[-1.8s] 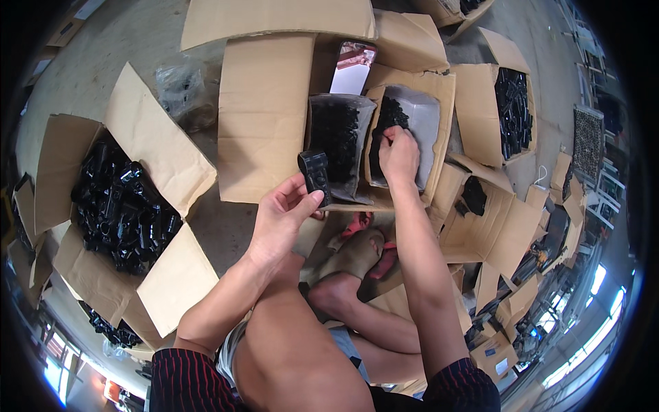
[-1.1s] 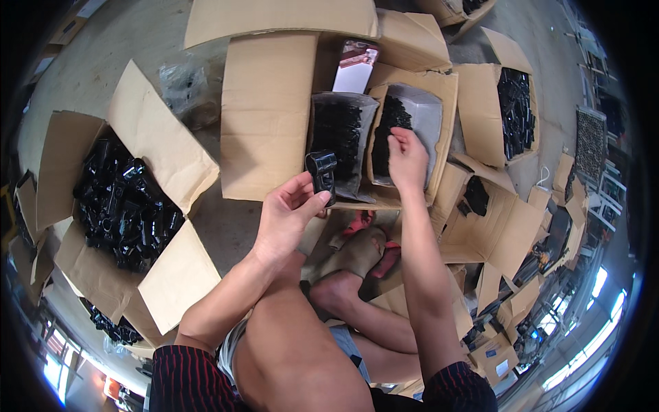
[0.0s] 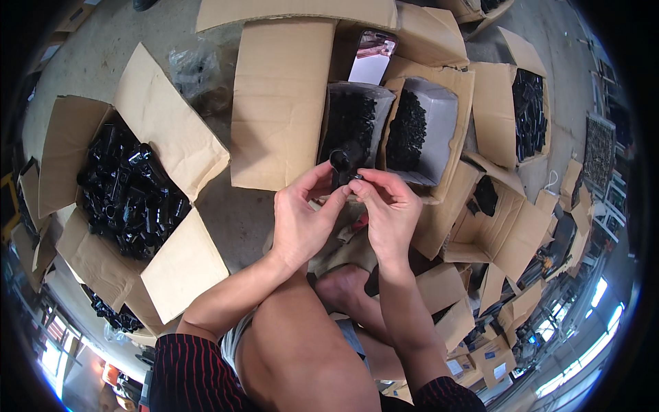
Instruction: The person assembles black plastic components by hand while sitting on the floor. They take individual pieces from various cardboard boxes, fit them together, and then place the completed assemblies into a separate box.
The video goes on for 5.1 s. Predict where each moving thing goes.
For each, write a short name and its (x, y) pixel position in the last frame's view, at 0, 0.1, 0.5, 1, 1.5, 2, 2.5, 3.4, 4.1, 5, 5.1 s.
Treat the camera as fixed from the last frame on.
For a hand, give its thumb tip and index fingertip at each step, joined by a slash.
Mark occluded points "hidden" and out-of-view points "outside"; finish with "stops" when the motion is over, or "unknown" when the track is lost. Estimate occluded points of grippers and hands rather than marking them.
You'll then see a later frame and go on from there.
black plastic pipe clamp: (345, 163) (345, 162) (345, 165) (346, 164) (347, 165) (348, 166) (353, 166) outside hidden (469, 204) (477, 184)
left hand: (345, 190)/(331, 167) (346, 189)/(333, 167) (346, 190)/(335, 161) (346, 191)/(339, 162) (344, 193)/(333, 166) (346, 191)/(337, 164) (347, 191)/(338, 163) outside (114, 271)/(128, 261) (263, 235)/(251, 251) (274, 230)/(262, 242)
right hand: (353, 182)/(360, 171) (354, 182)/(360, 171) (355, 180)/(361, 170) (356, 183)/(363, 172) (350, 175)/(363, 177) (356, 182)/(364, 173) (368, 169)/(368, 173) (433, 336)/(406, 311) (440, 273)/(436, 262) (476, 202)/(478, 201) (475, 192)/(482, 190)

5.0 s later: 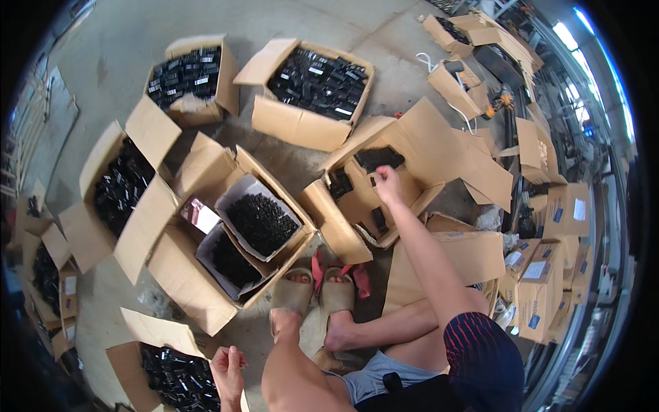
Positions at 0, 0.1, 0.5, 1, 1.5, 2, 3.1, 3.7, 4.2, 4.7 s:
black plastic pipe clamp: (374, 180) (366, 161) (367, 159) hidden hidden hidden hidden hidden hidden hidden
black plastic pipe clamp: hidden hidden hidden hidden (303, 291) (265, 299) (253, 304) (247, 312) (240, 311) (233, 309)
left hand: (232, 347)/(239, 359) (235, 340)/(240, 350) (241, 327)/(248, 336) (273, 278)/(271, 279) (301, 305)/(283, 258) (265, 303)/(272, 302) (264, 317)/(244, 293) (245, 315)/(235, 298) (229, 315)/(229, 299) (234, 315)/(220, 298)
right hand: (376, 173)/(378, 170) (371, 166)/(375, 158) (369, 168)/(373, 159) (376, 176)/(383, 173) (317, 285)/(307, 273) (267, 294)/(266, 286) (254, 304)/(249, 289) (231, 259)/(232, 252) (230, 260)/(223, 258) (226, 265)/(225, 260)

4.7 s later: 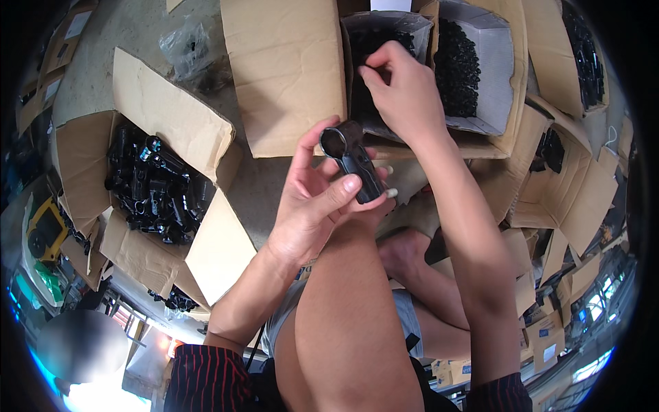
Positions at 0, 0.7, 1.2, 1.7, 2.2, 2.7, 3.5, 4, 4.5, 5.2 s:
black plastic pipe clamp: (352, 160) (365, 163) (374, 167) (377, 162) (383, 161) (371, 150) (340, 129) (351, 127) (358, 132) (370, 137)
left hand: (357, 179)/(332, 117) (371, 197)/(356, 134) (377, 205)/(364, 139) (383, 202)/(364, 133) (385, 194)/(379, 135) (362, 174)/(365, 148) (340, 155)/(342, 134) (361, 164)/(346, 128) (368, 167)/(347, 133) (380, 177)/(358, 137)
right hand: (369, 74)/(371, 66) (400, 176)/(393, 165) (396, 174)/(405, 163) (397, 177)/(409, 172) (394, 177)/(411, 158) (377, 160)/(385, 135) (382, 72)/(381, 66) (377, 146)/(377, 132) (380, 149)/(383, 139) (381, 139)/(387, 154)

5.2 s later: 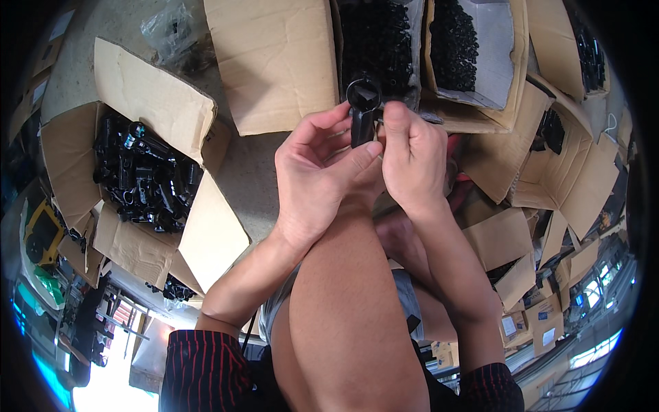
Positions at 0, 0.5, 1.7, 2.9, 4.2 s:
black plastic pipe clamp: (364, 108) (367, 109) (545, 125) hidden hidden
black plastic pipe clamp: hidden hidden hidden (418, 153) (399, 171)
left hand: (375, 150)/(351, 109) (371, 149)/(348, 109) (132, 193)/(129, 181) (428, 187)/(413, 150) (398, 208)/(404, 136)
right hand: (376, 109)/(383, 126) (379, 124)/(386, 123) (540, 131)/(547, 133) (457, 151)/(447, 126) (405, 177)/(420, 139)

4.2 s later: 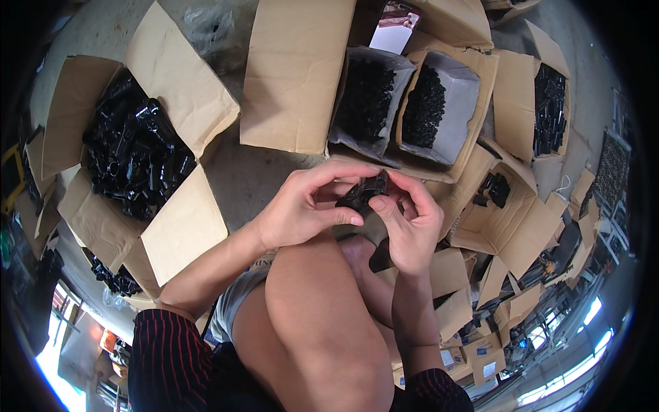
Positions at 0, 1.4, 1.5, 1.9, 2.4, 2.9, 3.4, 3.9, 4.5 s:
black plastic pipe clamp: (364, 195) (319, 163) (317, 160) (321, 139) (332, 147) (349, 156) (338, 149) (315, 138) (323, 123)
left hand: (360, 222)/(373, 170) (321, 173)/(314, 132) (321, 173)/(313, 131) (324, 154)/(309, 114) (338, 161)/(325, 119) (349, 171)/(350, 131) (326, 166)/(334, 152) (310, 154)/(304, 140) (318, 143)/(307, 128)
right hand: (368, 199)/(383, 175) (347, 104)/(343, 93) (345, 104)/(343, 92) (354, 126)/(359, 121) (348, 151)/(353, 148) (338, 163)/(344, 156) (338, 158)/(341, 144) (363, 103)/(360, 95) (361, 105)/(361, 102)

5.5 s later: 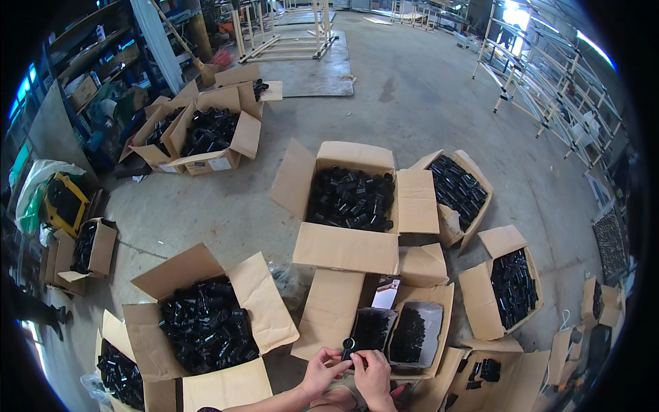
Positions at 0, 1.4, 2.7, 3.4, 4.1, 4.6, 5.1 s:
black plastic clamp half: hidden hidden hidden hidden (351, 373) (368, 381) (367, 381)
black plastic clamp half: hidden hidden (473, 386) (471, 386) (382, 388) (378, 379) (374, 390)
left hand: (350, 362)/(341, 355) (356, 373)/(348, 362) (242, 346)/(238, 339) (362, 382)/(368, 362) (354, 370)/(361, 363) (368, 381)/(375, 366) (367, 386)/(374, 370)
right hand: (356, 355)/(359, 356) (364, 362)/(363, 370) (456, 361)/(467, 362) (463, 378)/(468, 377) (377, 382)/(375, 380) (372, 377)/(385, 366) (374, 378)/(382, 377)

